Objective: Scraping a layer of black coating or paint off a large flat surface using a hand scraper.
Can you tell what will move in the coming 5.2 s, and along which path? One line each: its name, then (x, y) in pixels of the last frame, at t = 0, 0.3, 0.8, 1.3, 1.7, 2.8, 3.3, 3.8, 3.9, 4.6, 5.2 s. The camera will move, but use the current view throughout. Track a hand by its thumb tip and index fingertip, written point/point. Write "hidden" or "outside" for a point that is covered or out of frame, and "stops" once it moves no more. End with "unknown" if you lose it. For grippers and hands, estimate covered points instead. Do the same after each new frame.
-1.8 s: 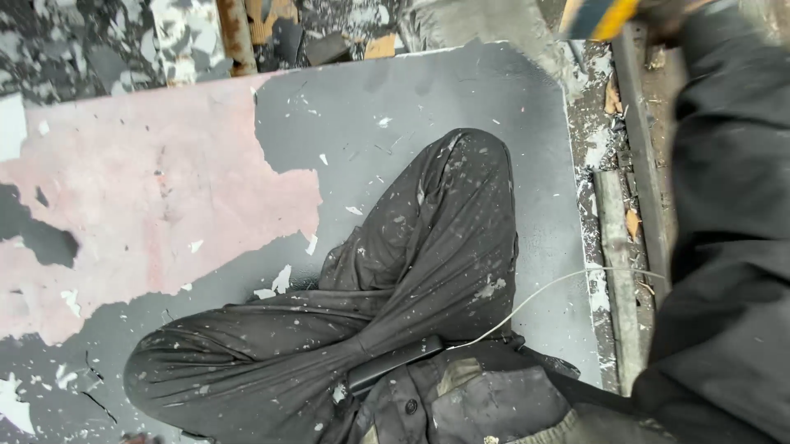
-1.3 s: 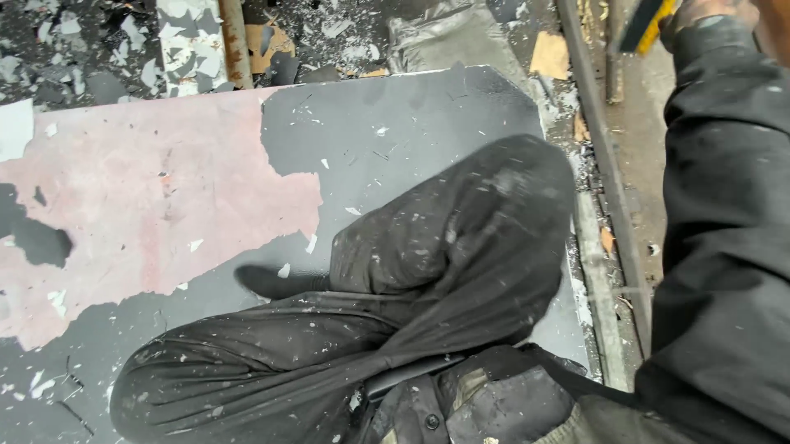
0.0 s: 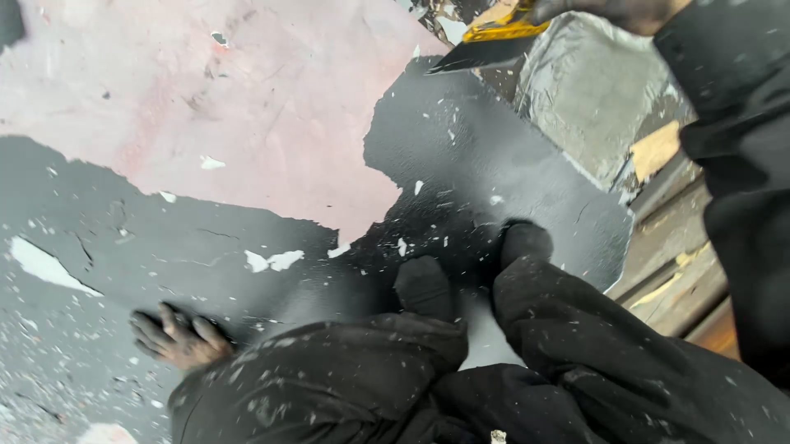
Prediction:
wide paint scraper with yellow handle: (504, 30) (555, 48) (468, 28) (456, 33) (454, 46) (457, 68) (459, 71) (518, 152) (544, 169) (606, 23) (520, 32)
left hand: (212, 315)/(175, 301) (202, 308)/(185, 295) (481, 79)/(440, 1) (459, 83)/(420, 27) (451, 82)/(417, 32) (461, 106)/(425, 75) (457, 108)/(426, 73) (511, 185)/(485, 154) (540, 203)/(512, 175) (401, 117)/(384, 95) (461, 63)/(423, 25)
right hand: (585, 58)/(576, 47) (592, 15)/(572, 25) outside unknown

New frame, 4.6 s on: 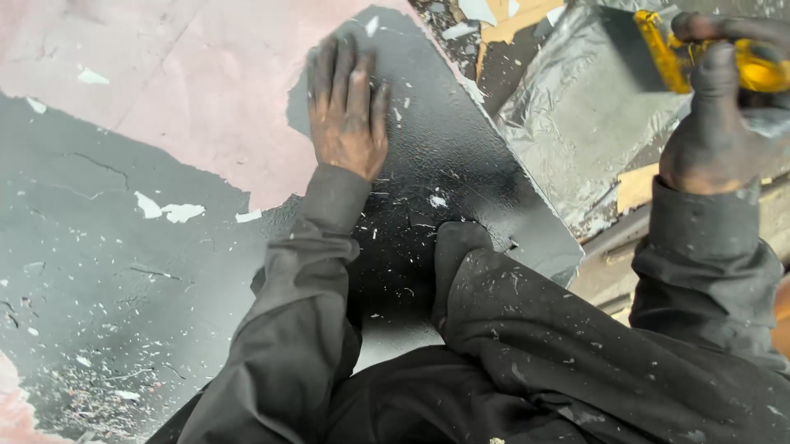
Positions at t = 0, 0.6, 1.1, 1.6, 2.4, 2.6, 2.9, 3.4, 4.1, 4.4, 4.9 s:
wide paint scraper with yellow handle: (667, 54) (565, 27) (584, 46) (590, 51) (570, 28) (559, 30) (538, 43) (541, 35) (512, 64) (489, 78) (459, 123)
left hand: (384, 84)/(369, 47) (478, 39)/outside (506, 20)/(496, 1) (509, 32)/outside (493, 49)/outside (480, 51)/outside (470, 70)/outside (466, 65)/outside (448, 80)/(425, 22) (431, 97)/(407, 50) (406, 147)/(386, 105)
right hand: (712, 66)/(720, 45) outside/(673, 1) (647, 67)/(656, 47) (603, 99)/(619, 66) (606, 60)/(610, 17) (589, 45)/(582, 21) (575, 62)/(581, 32) (586, 58)/(576, 23) (565, 69)/(558, 22) (521, 93)/(521, 53) (488, 145)/(482, 113)

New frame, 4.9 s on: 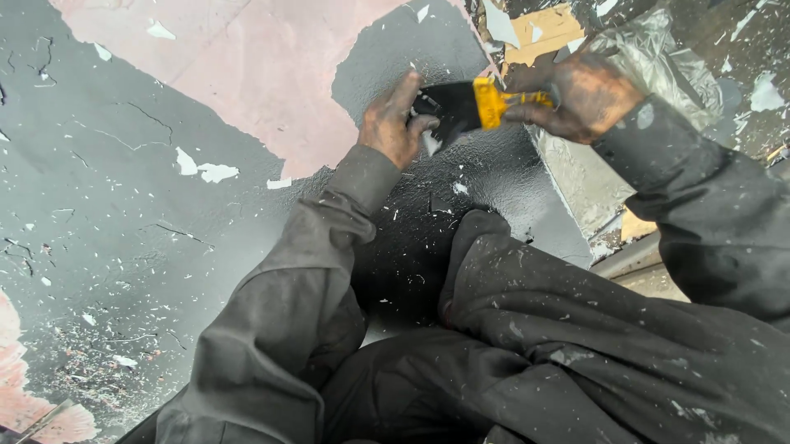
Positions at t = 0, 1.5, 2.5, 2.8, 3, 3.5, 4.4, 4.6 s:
wide paint scraper with yellow handle: (486, 104) (505, 193) (518, 144) (512, 174) (500, 168) (419, 81) (472, 169) (450, 99)
left hand: (430, 124)/(418, 79) (461, 157)/(479, 168) (481, 147)/(495, 143) (477, 152)/(494, 157) (464, 144)/(485, 156) (388, 76)/(411, 90) (444, 128)/(454, 133) (426, 47)/(429, 66)
right hand: (513, 126)/(510, 96) (487, 202)/(484, 219) (512, 145)/(496, 153) (497, 182)/(495, 204) (485, 176)/(484, 200) (404, 101)/(402, 125) (460, 161)/(449, 168) (449, 98)/(441, 108)

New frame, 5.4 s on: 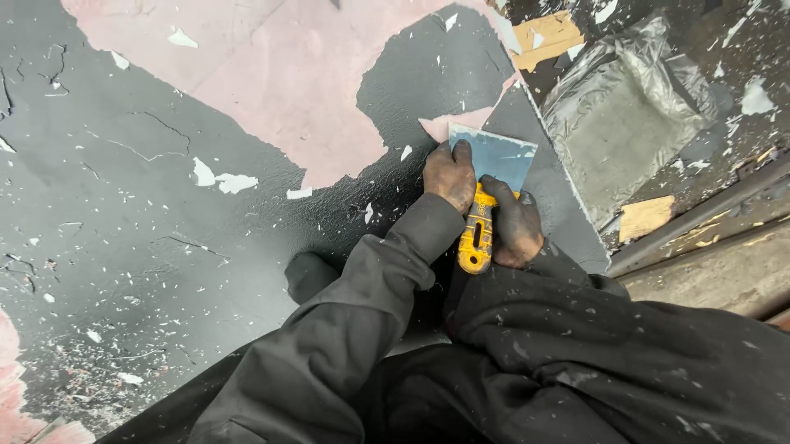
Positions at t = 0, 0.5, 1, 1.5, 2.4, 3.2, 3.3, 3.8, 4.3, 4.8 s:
wide paint scraper with yellow handle: (486, 191) (482, 182) (479, 138) (495, 200) (517, 197) (518, 105) (534, 92) (515, 195) (498, 179) (518, 171)
left hand: (465, 141)/(467, 151) (465, 123)/(465, 136) (480, 73)/(466, 88) (480, 144)/(483, 151) (497, 132)/(500, 132) (505, 58)/(496, 75) (504, 70)/(494, 71) (484, 139)/(496, 142) (470, 124)/(484, 134) (504, 110)/(499, 106)
right hand: (488, 180)/(478, 181) (485, 168)/(475, 170) (489, 130)/(474, 130) (501, 192)/(493, 191) (520, 185)/(510, 178) (543, 93)/(518, 89) (545, 98)/(521, 96) (515, 182)/(511, 176) (499, 167)/(491, 164) (518, 154)/(509, 149)

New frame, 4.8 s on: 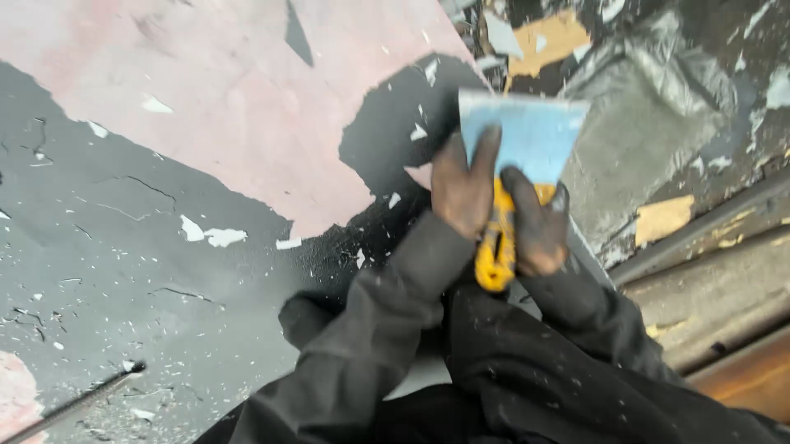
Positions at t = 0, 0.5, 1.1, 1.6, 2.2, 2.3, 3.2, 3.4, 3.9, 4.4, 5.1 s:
wide paint scraper with yellow handle: (512, 187) (509, 194) (522, 192) (489, 195) (509, 202) (504, 202) (494, 196) (495, 198) (486, 159) (534, 148) (499, 154)
left hand: (492, 128)/(489, 120) (481, 149)/(492, 152) (485, 152)/(489, 139) (453, 157)/(469, 156) (470, 170)/(483, 165) (467, 172)/(481, 171) (462, 164)/(475, 158) (455, 159)/(468, 164) (446, 124)/(450, 129) (489, 151)/(515, 159) (451, 167)/(473, 169)
right hand: (511, 171)/(501, 164) (503, 183)/(502, 175) (516, 180)/(509, 170) (486, 192)/(477, 180) (505, 190)/(497, 186) (503, 189)/(494, 186) (496, 187)/(488, 181) (494, 184)/(489, 178) (497, 155)/(483, 144) (520, 147)/(520, 135) (490, 154)/(514, 128)

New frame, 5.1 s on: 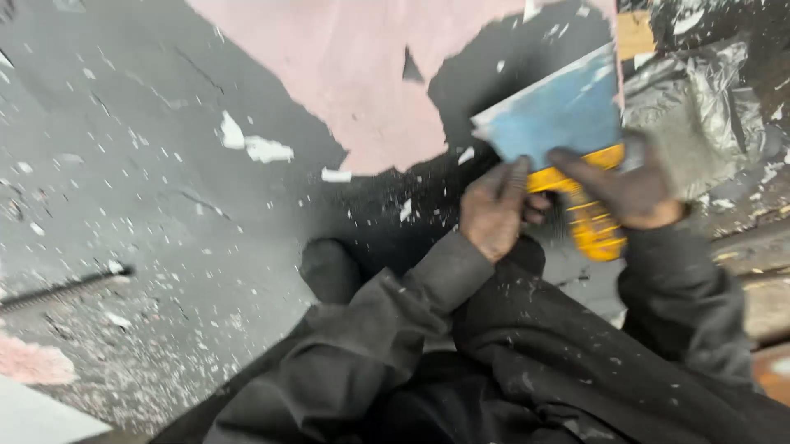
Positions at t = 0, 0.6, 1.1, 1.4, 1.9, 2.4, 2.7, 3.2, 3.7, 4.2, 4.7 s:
wide paint scraper with yellow handle: (570, 165) (584, 140) (594, 144) (541, 131) (584, 154) (551, 167) (548, 162) (507, 195) (502, 174) (545, 178) (289, 190)
left hand: (517, 165)/(535, 173) (547, 167)/(564, 178) (532, 143)/(565, 157) (493, 143)/(535, 160) (528, 147)/(559, 173) (510, 157)/(531, 179) (504, 156)/(524, 177) (475, 160)/(488, 167) (478, 123)/(481, 129) (509, 152)/(515, 151) (328, 159)/(283, 89)
right hand: (560, 163)/(591, 142) (584, 145)/(602, 103) (565, 147)/(566, 136) (539, 154)/(543, 112) (574, 148)/(577, 125) (558, 160)/(555, 142) (555, 167)/(542, 153) (509, 182)/(503, 178) (508, 161)/(498, 155) (538, 170)/(527, 161) (501, 242)/(485, 234)

